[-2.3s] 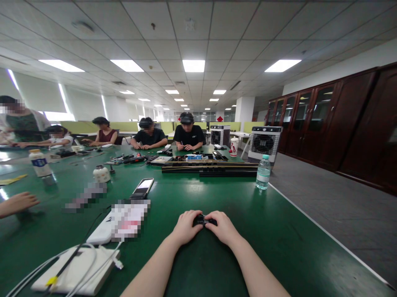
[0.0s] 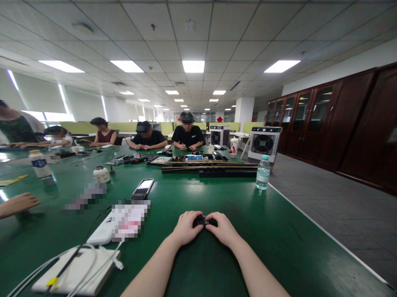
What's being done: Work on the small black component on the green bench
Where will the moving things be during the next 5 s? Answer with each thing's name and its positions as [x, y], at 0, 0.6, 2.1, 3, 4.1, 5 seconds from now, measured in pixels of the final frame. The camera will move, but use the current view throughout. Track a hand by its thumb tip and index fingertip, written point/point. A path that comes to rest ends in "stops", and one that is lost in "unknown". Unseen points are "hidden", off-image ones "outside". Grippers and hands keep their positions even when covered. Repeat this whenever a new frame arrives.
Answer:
tiny silver metal part: [205, 221] [209, 213] [217, 205] [206, 214] [205, 220] [205, 219]
right hand: [208, 226]/[205, 221] [211, 216]/[210, 212] [217, 206]/[218, 203] [209, 217]/[207, 212] [208, 225]/[204, 222] [210, 224]/[206, 216]

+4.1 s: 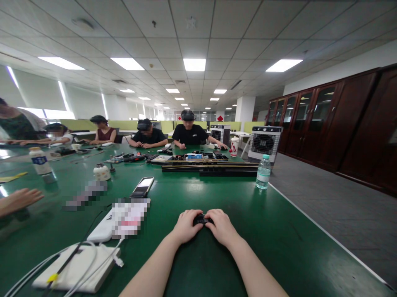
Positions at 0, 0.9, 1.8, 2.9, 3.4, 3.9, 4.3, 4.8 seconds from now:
tiny silver metal part: [205, 219] [205, 218] [204, 216] [205, 220] [205, 218] [210, 209] [215, 205] [216, 205]
right hand: [208, 224]/[204, 221] [210, 223]/[206, 215] [210, 221]/[206, 215] [208, 225]/[205, 218] [207, 222]/[205, 218] [212, 211]/[212, 208] [215, 205]/[216, 202] [218, 205]/[218, 202]

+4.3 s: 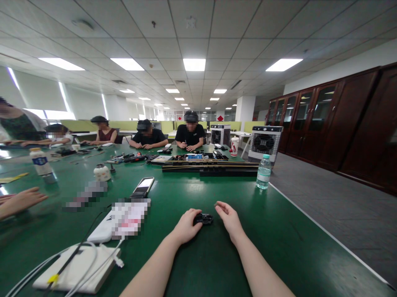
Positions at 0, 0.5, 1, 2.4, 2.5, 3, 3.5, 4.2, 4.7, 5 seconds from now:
tiny silver metal part: [215, 205] [217, 205] [217, 204] [206, 219] [206, 219] [206, 218] [205, 218] [206, 219] [207, 216] [210, 210]
right hand: [215, 205]/[216, 202] [218, 205]/[218, 202] [218, 204]/[218, 202] [208, 225]/[204, 219] [209, 225]/[205, 219] [211, 224]/[207, 214] [211, 223]/[208, 213] [208, 225]/[206, 219] [209, 220]/[207, 215] [211, 214]/[211, 211]

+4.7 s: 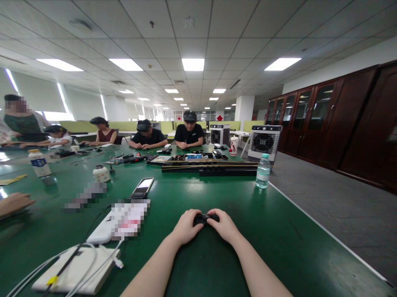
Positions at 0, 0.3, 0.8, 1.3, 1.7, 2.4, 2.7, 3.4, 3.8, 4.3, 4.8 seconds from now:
tiny silver metal part: [207, 216] [210, 210] [215, 205] [217, 204] [218, 204] [216, 204] [211, 207] [206, 220] stops
right hand: [209, 219]/[207, 215] [211, 214]/[210, 210] [215, 207]/[217, 205] [219, 204]/[218, 203] [220, 204]/[219, 203] [217, 204]/[217, 202] [211, 210]/[210, 205] [208, 225]/[204, 220] [211, 226]/[206, 214] stops

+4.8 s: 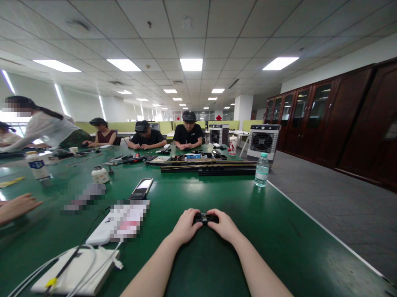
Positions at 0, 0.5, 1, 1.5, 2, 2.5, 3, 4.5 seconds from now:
tiny silver metal part: [204, 218] [204, 217] [205, 219] [205, 219] [207, 212] [214, 205] [216, 203] [208, 211]
right hand: [210, 224]/[206, 214] [210, 223]/[206, 214] [207, 226]/[204, 217] [207, 224]/[205, 218] [209, 215]/[209, 211] [213, 207]/[215, 205] [217, 205]/[217, 202] [209, 213]/[209, 209]

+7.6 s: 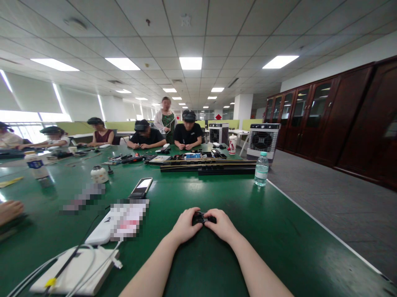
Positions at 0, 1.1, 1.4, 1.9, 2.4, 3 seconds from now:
tiny silver metal part: [204, 219] [208, 209] [213, 204] [215, 202] [210, 205] [204, 214]
right hand: [207, 224]/[203, 218] [210, 212]/[209, 207] [213, 206]/[214, 202] [215, 203]/[215, 200] [211, 206]/[211, 202] [207, 217]/[204, 211]

